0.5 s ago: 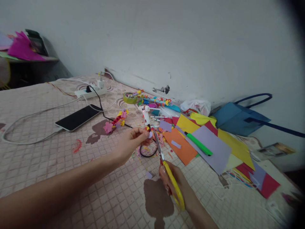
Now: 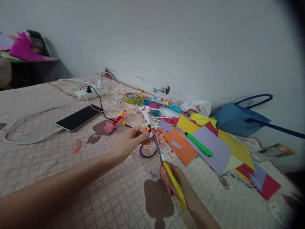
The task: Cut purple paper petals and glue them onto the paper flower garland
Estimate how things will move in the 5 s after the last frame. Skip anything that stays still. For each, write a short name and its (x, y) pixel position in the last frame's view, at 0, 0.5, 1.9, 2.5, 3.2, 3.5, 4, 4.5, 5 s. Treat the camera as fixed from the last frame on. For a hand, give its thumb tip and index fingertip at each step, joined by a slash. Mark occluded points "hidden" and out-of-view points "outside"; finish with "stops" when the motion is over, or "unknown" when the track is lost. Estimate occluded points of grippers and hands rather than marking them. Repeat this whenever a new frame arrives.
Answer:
yellow-handled scissors: (167, 169) (167, 170) (167, 169) (165, 170) (165, 170) (166, 170) (165, 170) (166, 169) (175, 162)
small purple paper petal: (150, 135) (150, 136) (152, 139) (151, 137) (151, 137) (151, 137) (151, 137) (150, 137) (158, 157)
left hand: (152, 134)/(149, 137) (151, 134)/(148, 137) (154, 138)/(151, 140) (153, 137)/(150, 137) (152, 137)/(149, 139) (153, 137)/(149, 139) (152, 138)/(149, 139) (153, 137)/(149, 139) (159, 156)/(159, 157)
right hand: (158, 168)/(164, 179) (157, 170)/(164, 178) (159, 168)/(162, 177) (155, 170)/(162, 178) (158, 171)/(164, 179) (157, 172)/(163, 178) (155, 172)/(161, 178) (156, 172)/(161, 177) (163, 163)/(165, 169)

